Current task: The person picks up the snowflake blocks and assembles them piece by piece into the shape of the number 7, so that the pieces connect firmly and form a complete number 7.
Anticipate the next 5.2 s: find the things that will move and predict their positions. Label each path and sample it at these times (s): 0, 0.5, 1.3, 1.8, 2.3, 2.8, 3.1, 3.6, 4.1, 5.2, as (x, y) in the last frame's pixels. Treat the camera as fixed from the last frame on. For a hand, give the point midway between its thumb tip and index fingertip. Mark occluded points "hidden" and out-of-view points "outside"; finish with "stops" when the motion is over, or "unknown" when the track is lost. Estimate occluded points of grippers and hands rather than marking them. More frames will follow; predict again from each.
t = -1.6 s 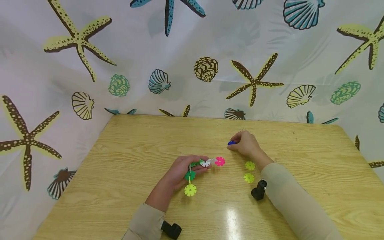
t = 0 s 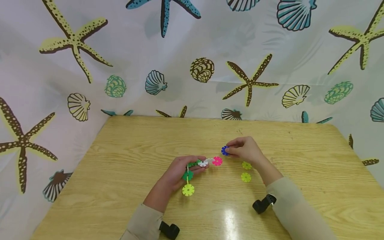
multicolored snowflake block assembly: (197, 163) (197, 163) (196, 162) (197, 161) (197, 161) (196, 160) (198, 160) (201, 165) (195, 174) (195, 170)
dark blue snowflake block: (226, 151) (225, 153) (224, 156) (225, 157) (223, 158) (221, 158) (223, 157) (225, 155) (219, 160) (216, 155)
left hand: (191, 154) (191, 154) (190, 153) (191, 155) (190, 154) (190, 154) (191, 154) (193, 159) (198, 162) (196, 157)
right hand: (213, 145) (213, 147) (212, 151) (213, 152) (210, 154) (209, 153) (209, 153) (213, 152) (207, 156) (228, 152)

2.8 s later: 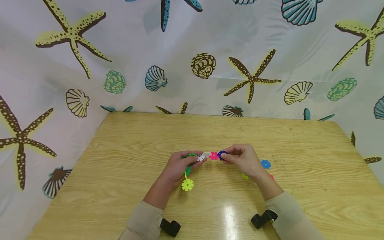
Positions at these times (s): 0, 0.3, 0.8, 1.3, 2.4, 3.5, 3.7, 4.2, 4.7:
multicolored snowflake block assembly: (196, 158) (198, 158) (201, 162) (196, 172) (195, 168) stops
dark blue snowflake block: (222, 155) (223, 155) (226, 153) (219, 158) (216, 153) stops
yellow snowflake block: (247, 163) (247, 163) (247, 163) (247, 163) (247, 163) (248, 161) (249, 161) (249, 156) (243, 153)
left hand: (190, 151) (192, 152) (194, 156) (198, 160) (196, 154) stops
right hand: (209, 151) (210, 151) (213, 150) (207, 154) (229, 149) (232, 157) (233, 156) (234, 150) (230, 148)

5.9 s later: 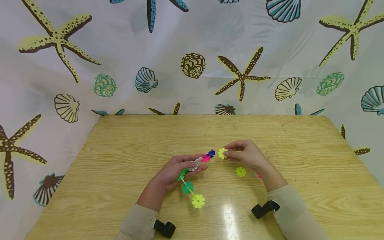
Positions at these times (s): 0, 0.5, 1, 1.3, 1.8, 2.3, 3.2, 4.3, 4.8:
multicolored snowflake block assembly: (190, 169) (191, 170) (191, 171) (191, 172) (192, 173) (195, 173) (192, 177) stops
yellow snowflake block: (223, 153) (221, 153) (220, 152) (220, 152) (219, 153) (219, 152) (214, 154) stops
right hand: (212, 148) (211, 146) (210, 146) (209, 147) (207, 148) (209, 147) (204, 147) (219, 149) (223, 161)

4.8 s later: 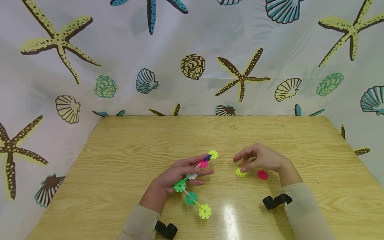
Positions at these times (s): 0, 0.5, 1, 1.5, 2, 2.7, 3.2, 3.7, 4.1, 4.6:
yellow snowflake block: (241, 173) (241, 173) (241, 172) (241, 169) (238, 165) (234, 162) (229, 156) (225, 152) (222, 150) (222, 150)
right hand: (223, 161) (226, 166) (225, 167) (225, 164) (223, 159) (220, 157) (216, 151) (212, 147) stops

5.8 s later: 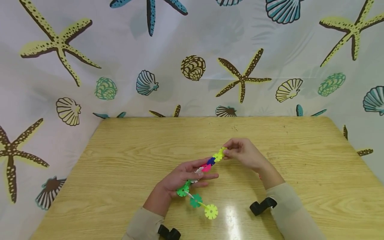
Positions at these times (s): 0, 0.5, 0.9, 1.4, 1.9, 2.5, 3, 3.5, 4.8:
dark blue snowflake block: (211, 161) (211, 161) (209, 160) (204, 163) stops
yellow snowflake block: (218, 157) (218, 157) (215, 155) (212, 160) stops
yellow snowflake block: (222, 151) (222, 151) (219, 149) (215, 154) stops
right hand: (210, 148) (209, 149) (206, 147) (203, 149) (203, 148) (211, 149) (219, 152) (225, 153) (241, 154)

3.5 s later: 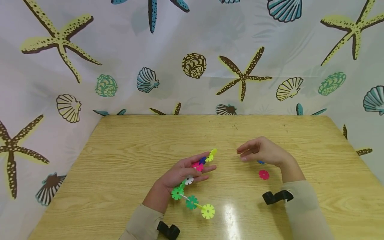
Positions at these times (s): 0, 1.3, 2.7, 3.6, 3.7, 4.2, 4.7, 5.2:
light blue snowflake block: (262, 161) (262, 161) (263, 152) (251, 149) (250, 148) (245, 146) (239, 145) (236, 146)
right hand: (225, 152) (240, 153) (241, 151) (234, 144) (233, 143) (229, 141) (225, 140) (221, 141)

